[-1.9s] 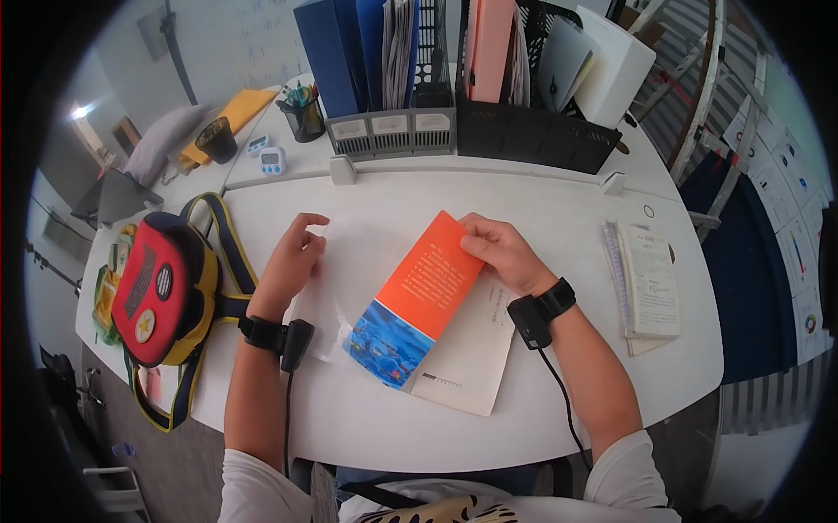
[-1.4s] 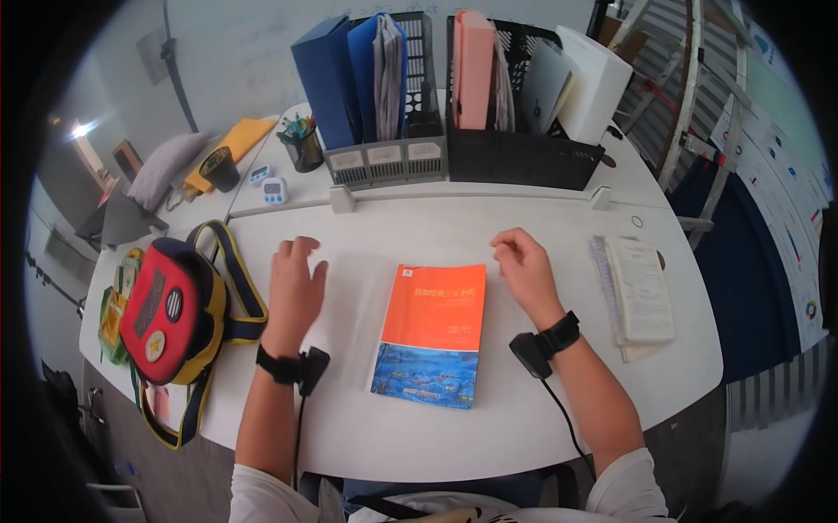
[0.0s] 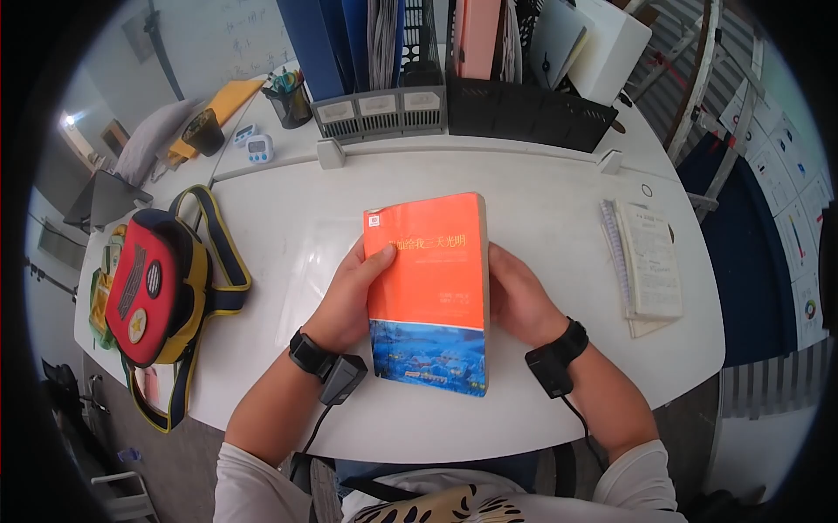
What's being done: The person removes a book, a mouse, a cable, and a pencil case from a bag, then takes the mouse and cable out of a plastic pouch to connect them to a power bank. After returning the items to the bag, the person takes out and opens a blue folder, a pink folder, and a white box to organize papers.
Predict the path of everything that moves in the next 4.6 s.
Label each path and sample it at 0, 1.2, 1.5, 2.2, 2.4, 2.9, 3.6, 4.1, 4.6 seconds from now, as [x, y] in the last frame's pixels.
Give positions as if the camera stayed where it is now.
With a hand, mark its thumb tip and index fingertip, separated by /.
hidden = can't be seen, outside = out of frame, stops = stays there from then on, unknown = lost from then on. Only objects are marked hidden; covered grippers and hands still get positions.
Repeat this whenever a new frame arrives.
orange and blue book: [427, 293] [283, 241] [433, 285] [479, 245] [464, 273] [460, 278] [403, 272] [410, 254] [432, 256]
clear plastic book cover: [327, 281] [327, 281] [327, 281] [394, 320] [387, 327] [387, 332] [363, 350] [330, 301] [339, 310]
left hand: [390, 243]/[402, 228] [288, 217]/[326, 203] [390, 248]/[392, 237] [402, 299]/[403, 255] [400, 296]/[398, 245] [395, 292]/[401, 248] [373, 336]/[371, 280] [369, 337]/[367, 300] [369, 336]/[375, 304]
right hand: [483, 247]/[457, 254] [503, 255]/[512, 262] [520, 231]/[464, 256] [528, 221]/[512, 208] [494, 252]/[487, 234] [493, 269]/[502, 227] [396, 354]/[389, 291] [375, 359]/[365, 286] [393, 355]/[393, 291]

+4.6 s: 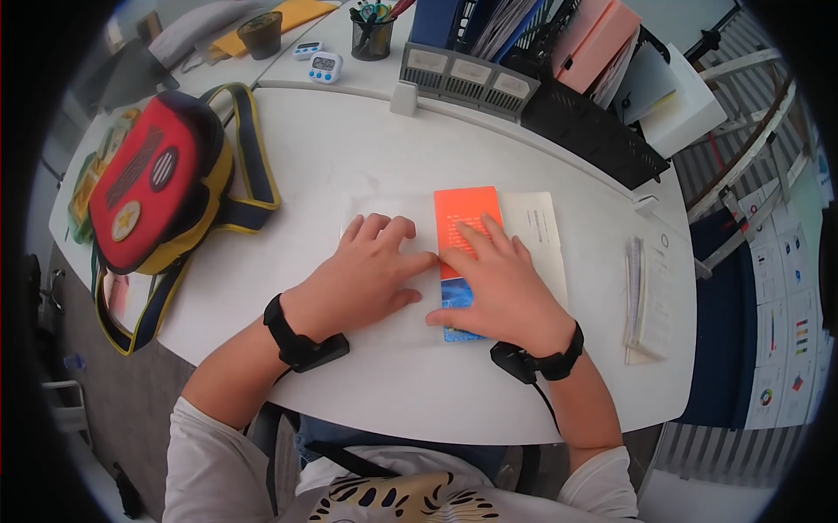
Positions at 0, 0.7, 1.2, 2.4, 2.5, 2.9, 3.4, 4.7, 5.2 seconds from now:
orange and blue book: [498, 235] [494, 243] [495, 243] [470, 253] [467, 254] [459, 249] [442, 260] [452, 261] [509, 265]
clear plastic book cover: [393, 261] [387, 264] [386, 264] [423, 288] [419, 289] [396, 277] [394, 282] [405, 262] [517, 266]
left hand: [411, 297]/[430, 265] [406, 295]/[429, 262] [410, 281]/[421, 252] [396, 266]/[412, 255] [396, 265]/[410, 257] [391, 264]/[404, 256] [382, 260]/[391, 255] [306, 129]/[358, 145] [461, 252]/[466, 194]
right hand: [435, 323]/[449, 258] [446, 295]/[444, 252] [443, 297]/[445, 252] [447, 297]/[448, 277] [441, 299]/[439, 275] [424, 299]/[417, 272] [443, 276]/[438, 254] [506, 250]/[536, 206] [551, 200]/[525, 201]

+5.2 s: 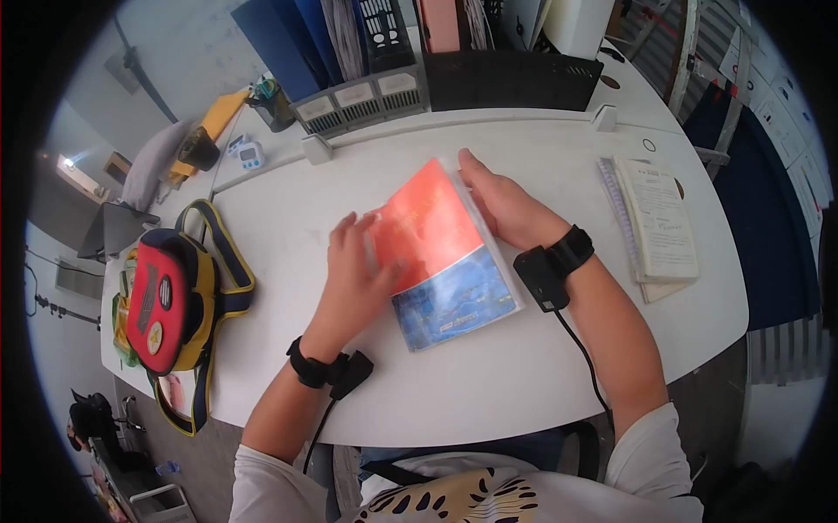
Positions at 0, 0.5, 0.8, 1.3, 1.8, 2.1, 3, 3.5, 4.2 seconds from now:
orange and blue book: [443, 256] [429, 261] [394, 234] [368, 286] [392, 281] [394, 280] [393, 254] [408, 269] [413, 271]
clear plastic book cover: [443, 256] [427, 262] [392, 235] [408, 264] [481, 267] [487, 266] [504, 278] [515, 275] [526, 236]
left hand: [393, 263]/[374, 212] [378, 250]/[392, 233] [330, 230]/[359, 213] [322, 224]/[386, 220] [354, 253]/[337, 211] [362, 255]/[339, 206] [481, 293]/[473, 235] [472, 277]/[473, 238] [473, 284]/[475, 238]
right hand: [455, 173]/[441, 186] [436, 194]/[446, 184] [430, 187]/[415, 213] [407, 222]/[409, 242] [490, 204]/[504, 154] [493, 270]/[486, 223] [498, 246]/[493, 233] [500, 246]/[505, 247] [513, 294]/[524, 293]

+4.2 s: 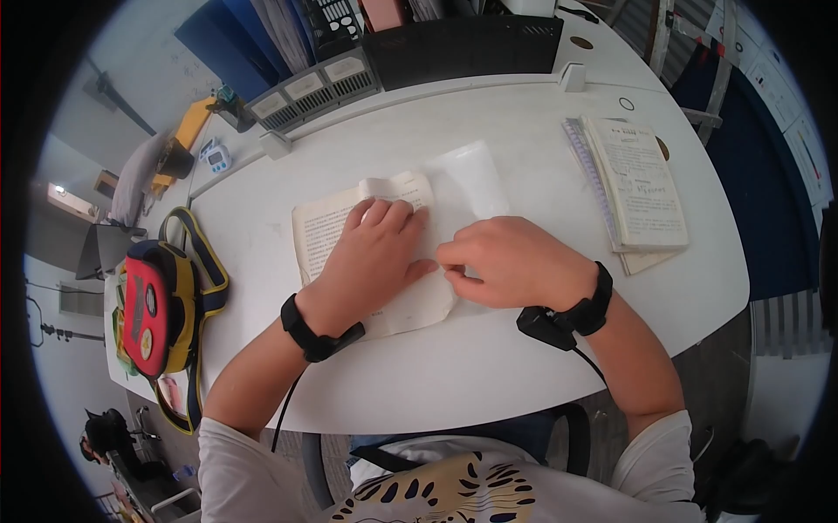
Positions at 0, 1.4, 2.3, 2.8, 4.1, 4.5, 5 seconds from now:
orange and blue book: [367, 255] [399, 237] [410, 247] [416, 238] [378, 206] [407, 190] [320, 257]
clear plastic book cover: [469, 209] [479, 234] [482, 231] [477, 220] [380, 204] [404, 191] [316, 259]
left hand: [425, 265]/[423, 216] [461, 275]/[472, 224] [423, 262]/[425, 219] [407, 243]/[409, 209] [336, 242]/[377, 201] [354, 363]/[391, 263] [135, 343]/[127, 337]
right hand: [461, 273]/[474, 271] [485, 182]/[499, 152] [487, 170]/[489, 166] [507, 140]/[486, 154] [409, 317]/[394, 214] [466, 209]/[458, 187] [357, 263]/[361, 254]

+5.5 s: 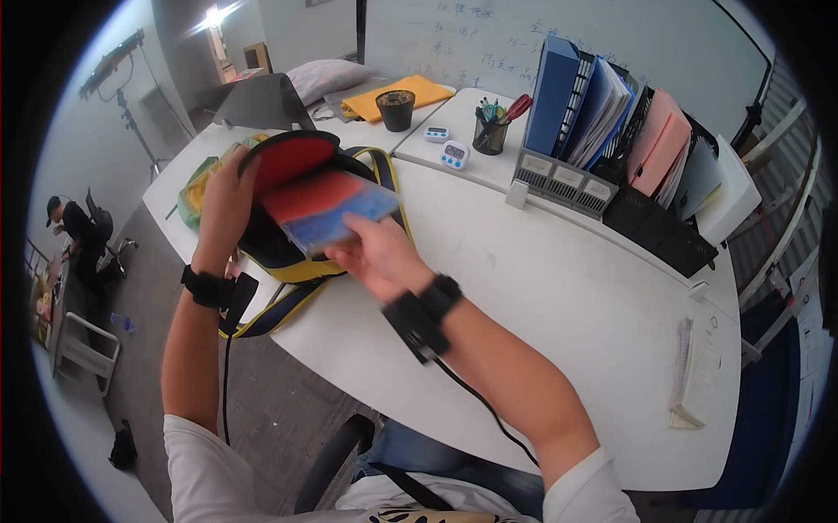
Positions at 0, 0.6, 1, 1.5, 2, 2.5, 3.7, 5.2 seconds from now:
worn white coverless book: [695, 373] [695, 373] [695, 373] [695, 373] [704, 368] [582, 338] [582, 338] [545, 338]
clear plastic book cover: hidden hidden hidden hidden [705, 367] [574, 333] [574, 329] [501, 326]
red and yellow backpack: [299, 203] [311, 205] [319, 206] [314, 211] stops
left hand: [259, 156]/[251, 149] [272, 187]/[268, 182] [277, 198]/[275, 190] [508, 340]/[514, 326] [568, 317]/[568, 324] [567, 311]/[568, 314] [570, 296]/[571, 311] [514, 257]/[503, 272]
right hand: [347, 214]/[342, 210] [303, 247]/[310, 244] [301, 258]/[310, 243] [657, 357]/[674, 337] [685, 401]/[700, 382] [606, 381]/[623, 348] [597, 346]/[608, 328] [560, 287]/[560, 289]

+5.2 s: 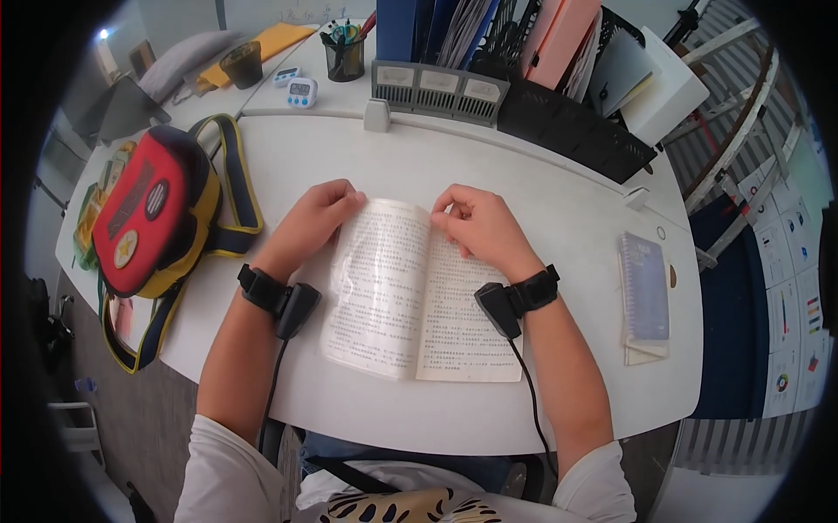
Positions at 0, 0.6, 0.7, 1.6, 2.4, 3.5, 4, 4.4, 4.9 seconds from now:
worn white coverless book: [422, 294] [420, 291] [422, 292] [423, 293] [463, 295] [398, 230] [472, 265] [554, 216] [498, 261]
clear plastic book cover: [369, 285] [364, 287] [367, 286] [331, 275] [345, 246] [491, 275] [387, 303] [438, 279] [398, 255]
left hand: [364, 195]/[357, 217] [359, 192]/[351, 215] [359, 191]/[350, 214] [347, 186]/[338, 209] [421, 277]/[420, 241] [343, 169]/[376, 175] [422, 220]/[434, 207] [432, 324]/[457, 286] [427, 300]/[441, 266]
right hand: [436, 220]/[438, 222] [441, 226]/[445, 225] [441, 225]/[447, 224] [437, 214]/[443, 231] [522, 256]/[531, 251] [537, 249]/[538, 264] [508, 261]/[477, 241] [587, 226]/[568, 208] [525, 255]/[516, 238]

